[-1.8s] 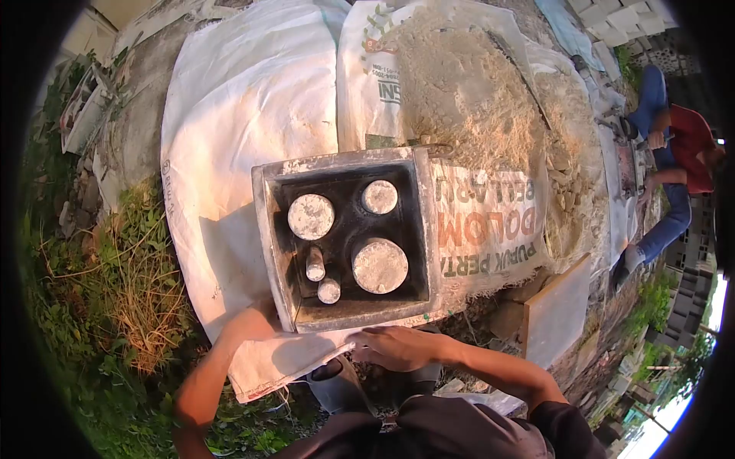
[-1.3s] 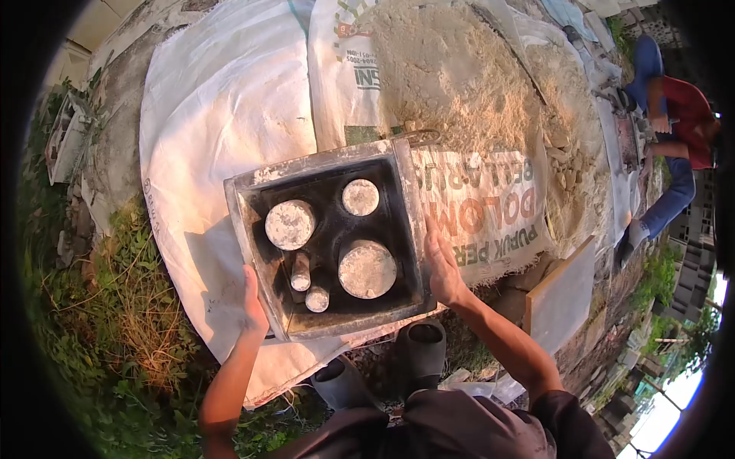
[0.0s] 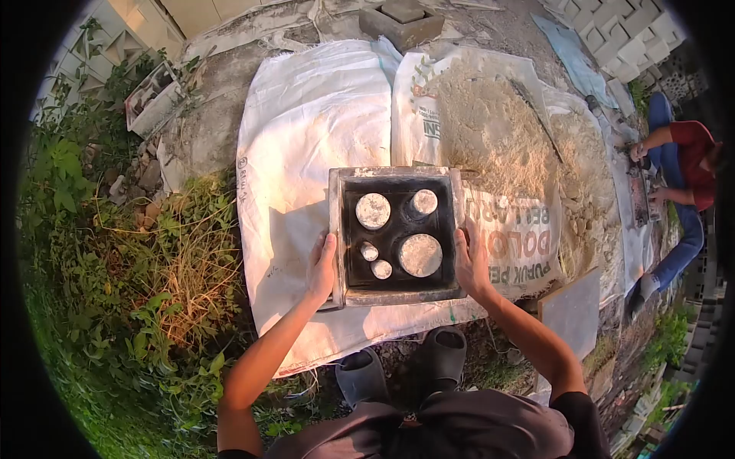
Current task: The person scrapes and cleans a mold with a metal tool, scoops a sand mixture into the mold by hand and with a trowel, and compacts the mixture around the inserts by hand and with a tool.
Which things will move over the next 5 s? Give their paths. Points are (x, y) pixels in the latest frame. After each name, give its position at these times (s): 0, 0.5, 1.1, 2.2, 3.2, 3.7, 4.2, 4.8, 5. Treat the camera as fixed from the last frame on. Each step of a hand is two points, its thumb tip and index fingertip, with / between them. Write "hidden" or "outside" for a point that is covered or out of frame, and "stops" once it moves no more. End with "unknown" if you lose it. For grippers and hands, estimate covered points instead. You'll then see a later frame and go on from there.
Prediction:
left hand: (331, 234)/(340, 226) (357, 234)/(348, 225) (343, 248)/(339, 242) (327, 244)/(345, 242) (359, 298)/(344, 279) (360, 298)/(346, 284) (348, 303)/(339, 288) stops
right hand: (461, 231)/(466, 215) (455, 239)/(469, 210) (454, 249)/(468, 217) (464, 261)/(465, 244) (428, 301)/(462, 231) (440, 292)/(461, 238) (463, 251)/(456, 246) (463, 254)/(458, 254) (400, 298)/(394, 255)

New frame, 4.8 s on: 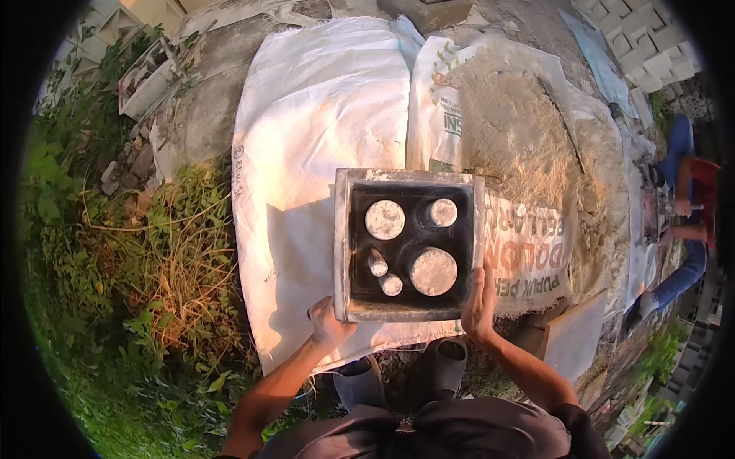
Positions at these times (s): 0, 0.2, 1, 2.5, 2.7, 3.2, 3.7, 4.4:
square metal mold with cylindrical inserts: (410, 246) (410, 242) (400, 257) (408, 248) stops
left hand: (356, 311)/(347, 299) (353, 310)/(346, 299) (335, 323)/(332, 304) (342, 313)/(335, 303) (341, 309)/(335, 301) (332, 328)/(325, 318) (341, 307)/(333, 296) (345, 321)/(344, 302)
right hand: (481, 276)/(473, 273) (411, 327)/(410, 287) (358, 321)/(334, 302) (361, 318)/(334, 301) (361, 318)/(335, 300) (361, 319)/(334, 302) (362, 319)/(337, 301) (480, 252)/(477, 244)

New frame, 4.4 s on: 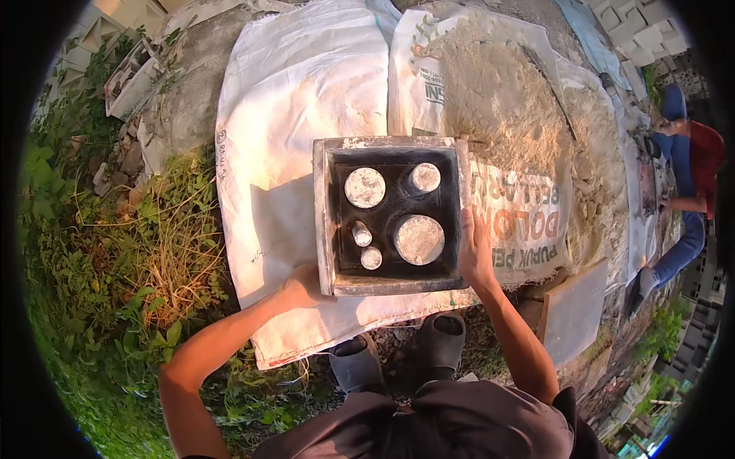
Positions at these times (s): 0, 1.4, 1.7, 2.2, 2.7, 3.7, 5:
left hand: (334, 300)/(333, 279) (307, 195)/(314, 199) (310, 195)/(324, 210) (317, 194)/(331, 213) (300, 218)/(317, 232) (332, 279)/(326, 265) (261, 256)/(271, 254)
right hand: (467, 217)/(465, 211) (465, 190)/(467, 189) (465, 187)/(463, 190) (464, 190)/(466, 195) (466, 186)/(475, 164) (313, 287)/(311, 273) (293, 285)/(289, 278)

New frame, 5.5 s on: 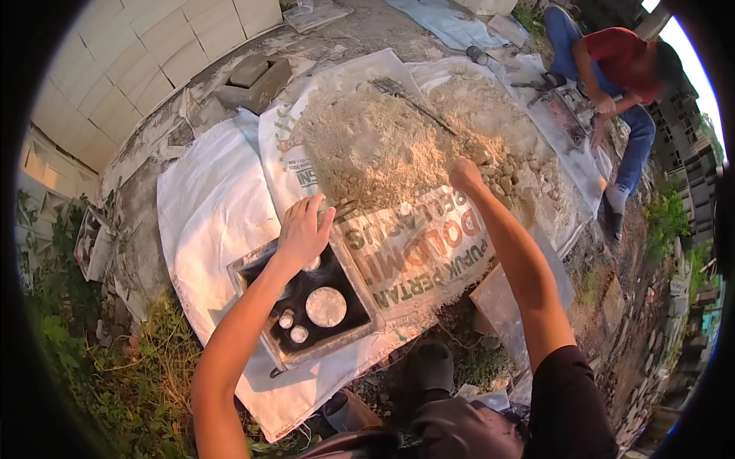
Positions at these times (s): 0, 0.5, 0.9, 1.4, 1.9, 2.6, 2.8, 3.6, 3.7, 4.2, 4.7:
flat metal paddle tool with long handle: (418, 107) (412, 105) (417, 145) (385, 114) (388, 219) (402, 206) (396, 176) (380, 184) (384, 193) (407, 224) (404, 248)
left hand: (331, 210)/(319, 195) (340, 187)/(333, 188) (407, 153)/(416, 134) (375, 100)/(374, 106) (347, 162)/(345, 164) (324, 206)/(315, 225) (321, 206)/(314, 224) (321, 207)/(317, 226) (322, 209)/(315, 226) (326, 212)/(318, 223) (328, 211)/(318, 220)
right hand: (454, 169)/(454, 168) (434, 137)/(445, 134) (417, 152)/(438, 169) (401, 163)/(422, 133) (371, 218)/(377, 210) (390, 215)/(388, 216) (381, 180)/(379, 176) (366, 192)/(389, 188) (368, 204)/(382, 203) (388, 224)/(387, 220) (390, 248)/(385, 221)

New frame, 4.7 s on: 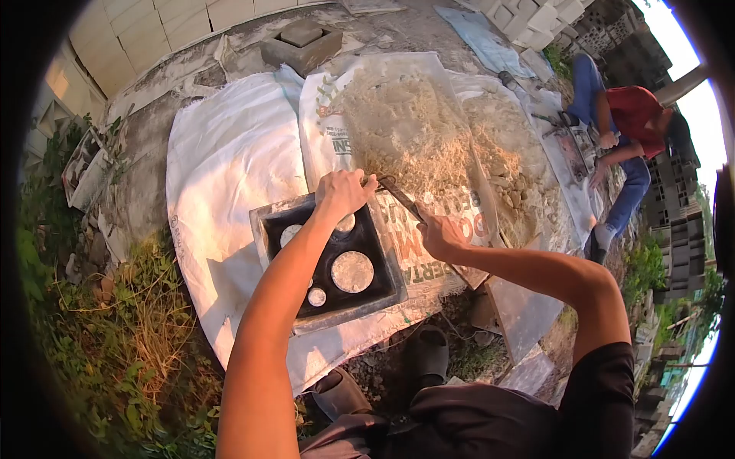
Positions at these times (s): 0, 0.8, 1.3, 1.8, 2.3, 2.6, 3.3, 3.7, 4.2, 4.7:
flat metal paddle tool with long handle: (434, 229) (441, 236) (443, 231) (443, 231) (443, 231) (440, 236) (432, 120) (440, 106) (429, 108) (402, 108)
left hand: (374, 178)/(358, 185) (375, 178)/(361, 183) (376, 176)/(362, 182) (378, 175)/(363, 182) (375, 176)/(362, 183) (376, 178)/(359, 185) (412, 130)/(399, 99) (443, 84)/(437, 68) (426, 81)/(414, 69) (382, 185)/(366, 187)
right hand: (421, 226)/(420, 201) (431, 230)/(444, 207) (368, 170)/(378, 187) (370, 192)/(369, 183) (412, 200)/(419, 192) (431, 238)/(438, 236) (409, 121)/(399, 122) (410, 135)/(407, 125) (400, 127)/(397, 132) (389, 120)/(392, 128)

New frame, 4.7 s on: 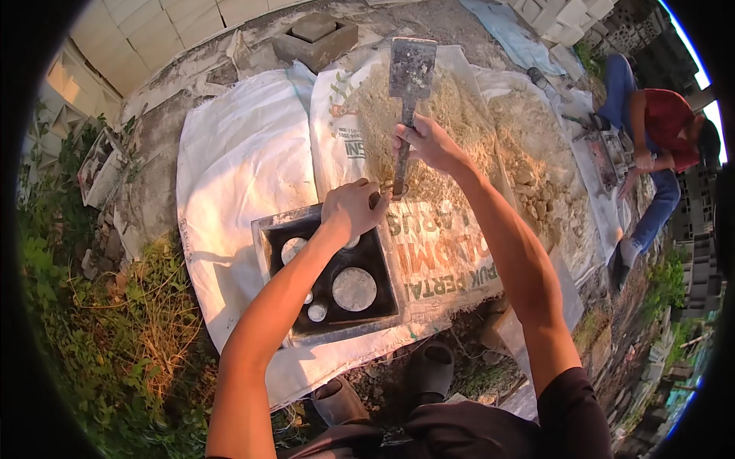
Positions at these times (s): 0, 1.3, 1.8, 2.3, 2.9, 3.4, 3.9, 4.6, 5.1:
square metal mold with cylindrical inserts: (327, 271) (327, 270) (328, 271) (329, 272) (329, 272) (329, 270) (329, 273) (336, 262) (343, 252)
flat metal paddle tool with long handle: (408, 117) (385, 149) (401, 94) (472, 230) (459, 250) (418, 250) (402, 253) (367, 361) (361, 370)
left hand: (390, 199)/(374, 199) (381, 197)/(367, 201) (383, 198)/(368, 205) (298, 165)/(307, 169) (274, 339)/(273, 327) (263, 237)/(252, 228) (253, 240)/(249, 242) (279, 346)/(279, 337) (300, 351)/(294, 340)
right hand: (398, 126)/(402, 135) (375, 151)/(373, 146) (394, 72)/(402, 82) (478, 212)/(469, 204) (460, 237)/(459, 232) (411, 239)/(408, 246) (390, 248)/(394, 259) (358, 345)/(375, 343) (341, 357)/(356, 359)

